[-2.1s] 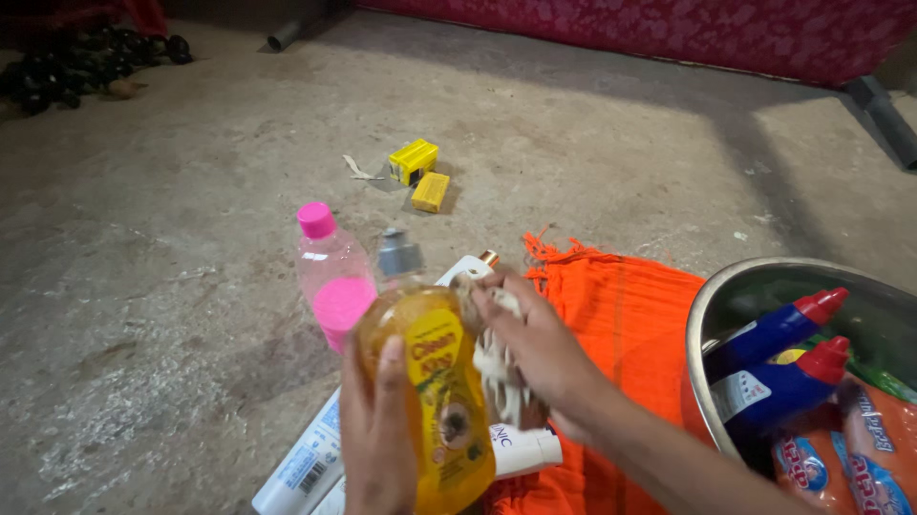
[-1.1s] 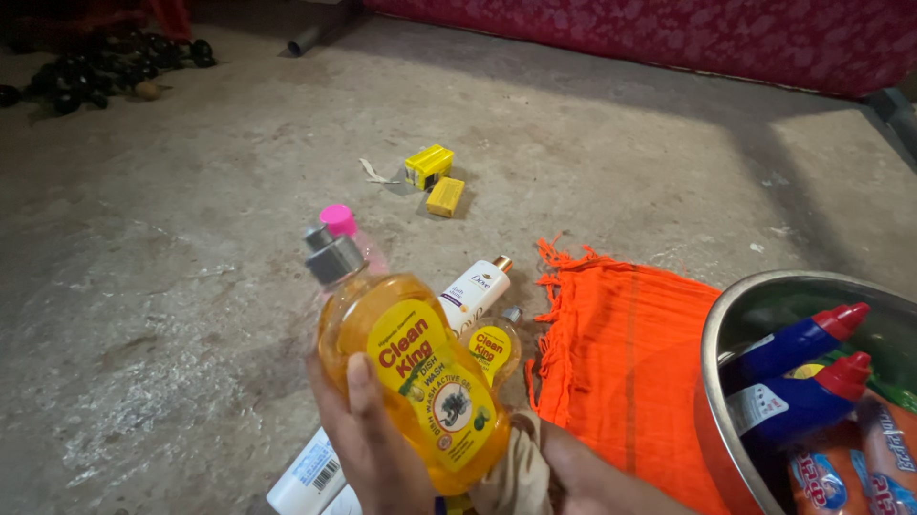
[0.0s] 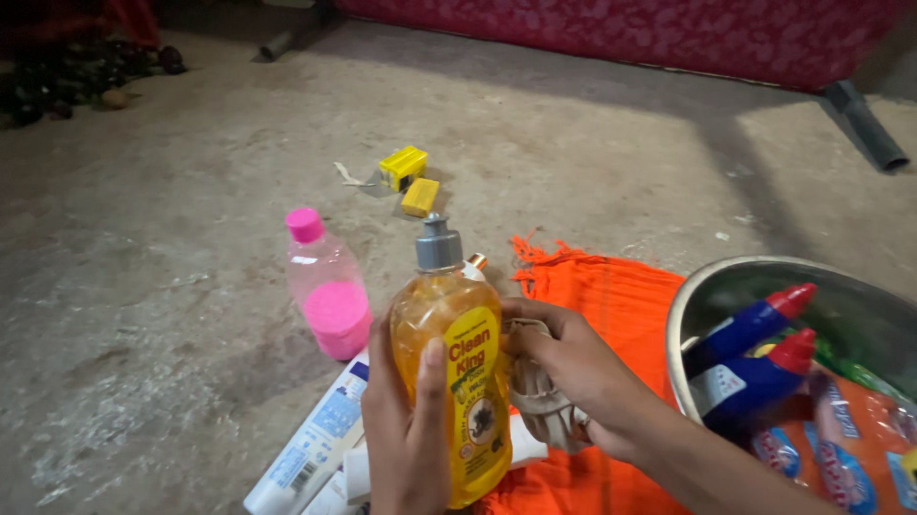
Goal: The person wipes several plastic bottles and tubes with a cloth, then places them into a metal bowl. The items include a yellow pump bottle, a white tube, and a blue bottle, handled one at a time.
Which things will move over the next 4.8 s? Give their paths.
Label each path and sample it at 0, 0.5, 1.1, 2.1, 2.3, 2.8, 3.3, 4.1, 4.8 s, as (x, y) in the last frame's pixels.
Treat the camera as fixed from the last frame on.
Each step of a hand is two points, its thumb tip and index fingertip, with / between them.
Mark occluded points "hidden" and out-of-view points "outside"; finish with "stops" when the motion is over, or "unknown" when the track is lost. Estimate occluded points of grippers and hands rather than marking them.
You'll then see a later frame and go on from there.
yellow Clean King dish soap bottle: (453, 375) (538, 378) (704, 360) outside outside outside outside (851, 211) (796, 234)
off-white wiping cloth: (542, 393) (649, 424) (817, 430) outside outside outside outside outside (870, 267)
left hand: (430, 343)/(411, 299) (512, 325)/(514, 281) (689, 307)/(678, 254) outside outside outside outside/(892, 181) (825, 238)/(815, 210) (791, 259)/(767, 233)
right hand: (499, 327)/(482, 314) (590, 351)/(563, 335) (772, 339)/(697, 319) outside outside outside outside (887, 215)/(871, 200) (824, 240)/(818, 221)

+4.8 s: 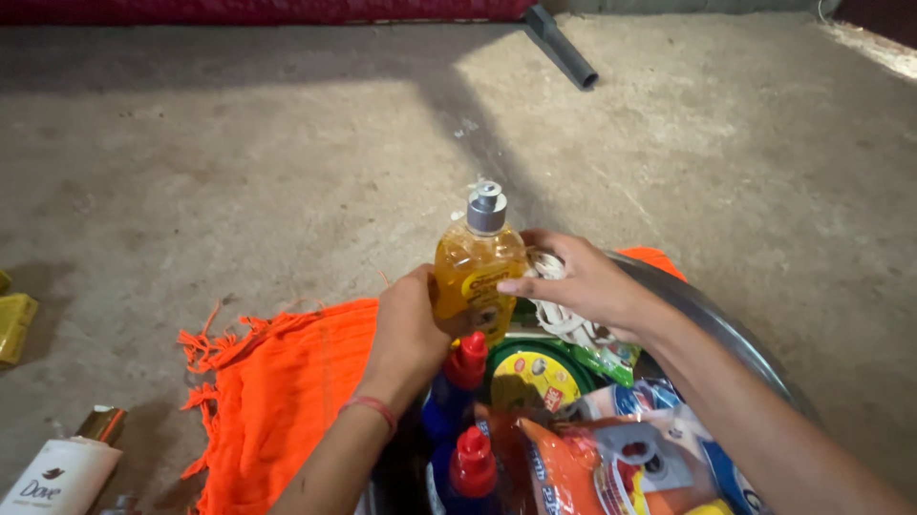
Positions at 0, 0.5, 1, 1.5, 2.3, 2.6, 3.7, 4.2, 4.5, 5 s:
yellow Clean King dish soap bottle: (479, 279) (467, 291) (458, 305) (458, 315) (520, 343) (530, 349) (538, 351) (542, 359) stops
off-white wiping cloth: (559, 303) (549, 311) (541, 319) (541, 325) (614, 371) (628, 383) (639, 386) (700, 438) (655, 502) outside
left hand: (482, 316)/(452, 284) (470, 319)/(455, 299) (469, 331)/(438, 297) (494, 370)/(425, 326) (479, 397)/(448, 356) (477, 395)/(453, 354) (481, 394)/(449, 349) (461, 422)/(427, 359) (415, 496)/(384, 414) outside
right hand: (501, 289)/(501, 248) (501, 308)/(496, 260) (502, 326)/(494, 282) (503, 325)/(497, 284) (563, 361)/(560, 314) (574, 381)/(571, 329) (591, 395)/(578, 331) (652, 446)/(641, 396) outside/(584, 468) outside

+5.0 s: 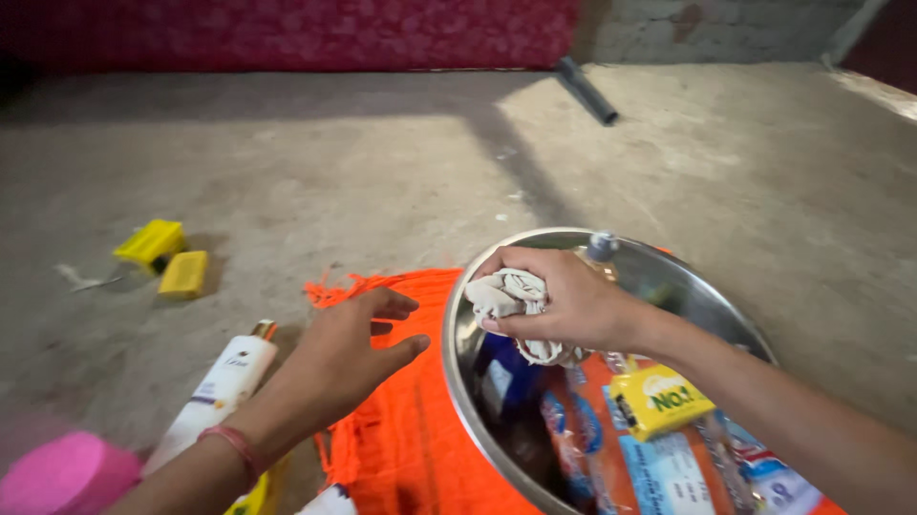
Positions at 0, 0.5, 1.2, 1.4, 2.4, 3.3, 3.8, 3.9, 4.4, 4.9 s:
off-white wiping cloth: (516, 305) (317, 365) outside outside (246, 494) outside outside outside outside outside
white Clinic Plus shampoo bottle: (330, 505) (330, 505) (330, 505) (330, 505) outside (163, 455) (160, 452) (146, 493) (175, 441) (178, 421)
left hand: (419, 344)/(409, 306) (257, 430)/(262, 382) outside outside outside outside outside outside outside outside
right hand: (492, 329)/(483, 295) (293, 398)/(271, 358) outside outside (201, 506)/(219, 480) outside outside outside outside outside

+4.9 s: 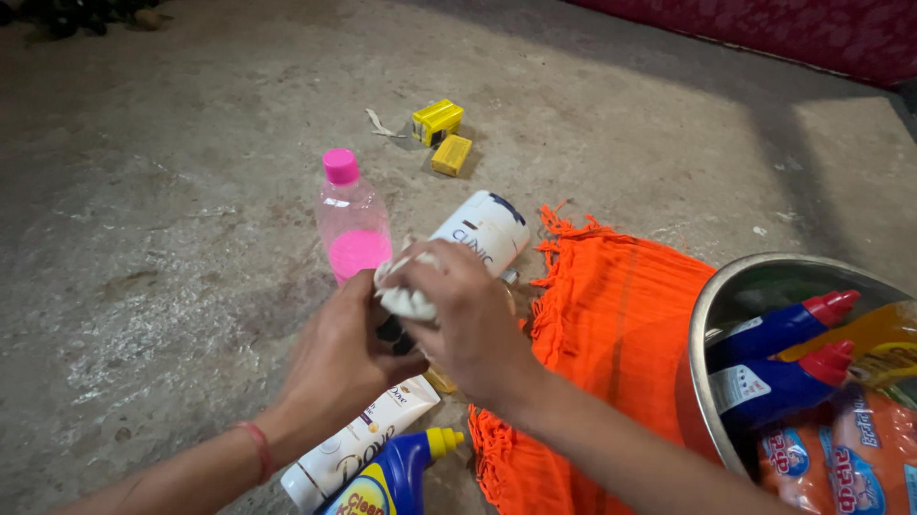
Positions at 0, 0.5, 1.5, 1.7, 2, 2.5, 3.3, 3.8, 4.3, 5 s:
off-white wiping cloth: (408, 290) (464, 211) (413, 298) (420, 294) (439, 304) (458, 226) (475, 209) (422, 269) (438, 269) (495, 293)
white Clinic Plus shampoo bottle: (451, 269) (422, 272) (390, 204) (394, 210) (419, 231) (432, 294) (436, 298) (424, 293) (407, 276) (422, 253)
left hand: (428, 356)/(389, 300) (433, 317)/(412, 289) (378, 219)/(386, 224) (388, 232)/(385, 234) (398, 246)/(415, 254) (396, 262)/(454, 318) (429, 313)/(436, 284) (388, 273)/(434, 298) (380, 275)/(420, 289) (408, 290)/(417, 264)
right hand: (396, 316)/(391, 284) (443, 234)/(443, 203) (400, 341)/(391, 301) (418, 340)/(402, 300) (426, 348)/(416, 305) (443, 253)/(442, 219) (451, 215)/(452, 173) (408, 304)/(396, 250) (418, 297)/(409, 248) (506, 200)/(472, 198)

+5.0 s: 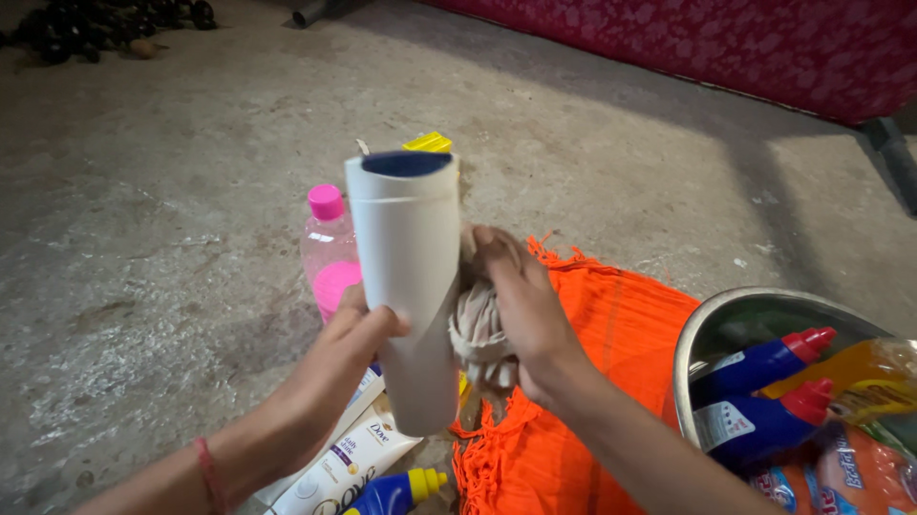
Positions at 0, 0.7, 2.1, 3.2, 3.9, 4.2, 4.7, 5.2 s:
off-white wiping cloth: (483, 326) (470, 349) (414, 300) (466, 297) (447, 311) (448, 312) (458, 332) (453, 401)
white Clinic Plus shampoo bottle: (411, 286) (403, 316) (380, 343) (394, 353) (398, 304) (406, 284) (399, 310) (384, 266)
left hand: (397, 323)/(406, 296) (436, 351)/(401, 263) (440, 344)/(401, 261) (448, 344)/(403, 265) (419, 242)/(374, 159) (387, 241)/(367, 168) (396, 248)/(378, 185) (374, 203)/(347, 125)
right hand: (494, 235)/(461, 232) (458, 267)/(436, 267) (412, 351)/(376, 278) (428, 236)/(402, 220) (458, 234)/(429, 210) (460, 246)/(440, 222) (465, 225)/(421, 249) (451, 308)/(416, 330)

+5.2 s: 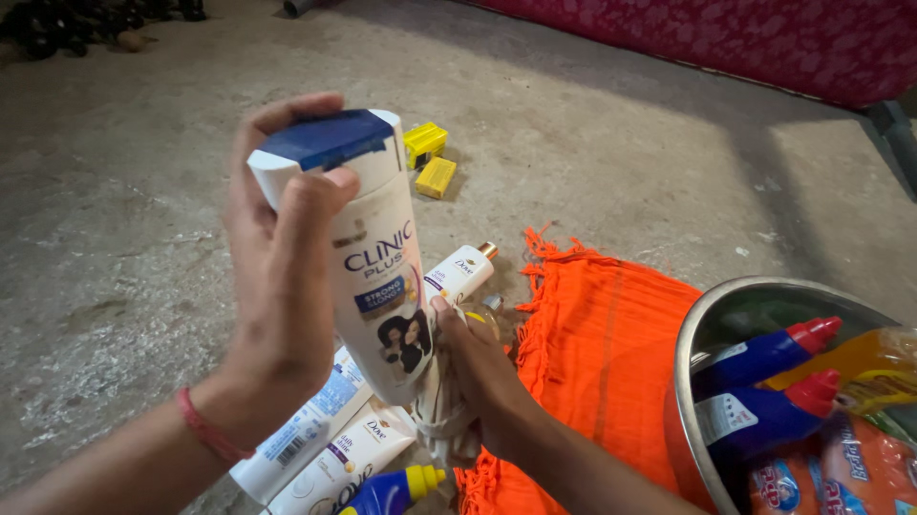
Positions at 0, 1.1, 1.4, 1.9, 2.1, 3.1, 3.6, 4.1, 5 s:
off-white wiping cloth: (446, 401) (538, 194) (446, 185) (437, 271) (434, 325) (427, 370) (425, 340) (441, 396) (443, 216)
white Clinic Plus shampoo bottle: (367, 265) (440, 315) (415, 350) (393, 350) (386, 327) (378, 277) (370, 252) (370, 260) (379, 238)
left hand: (353, 199)/(326, 116) (420, 407)/(396, 275) (458, 397)/(439, 329) (415, 378)/(389, 323) (396, 362)/(379, 283) (374, 253)/(368, 217) (361, 247)/(355, 211) (365, 273)/(369, 205) (404, 251)/(368, 218)
right hand: (443, 305)/(408, 328) (539, 150)/(530, 161) (429, 176)/(440, 159) (434, 213)/(420, 211) (453, 244)/(426, 244) (444, 275)/(412, 283) (454, 256)/(413, 260) (426, 315)/(385, 336) (456, 215)/(448, 216)

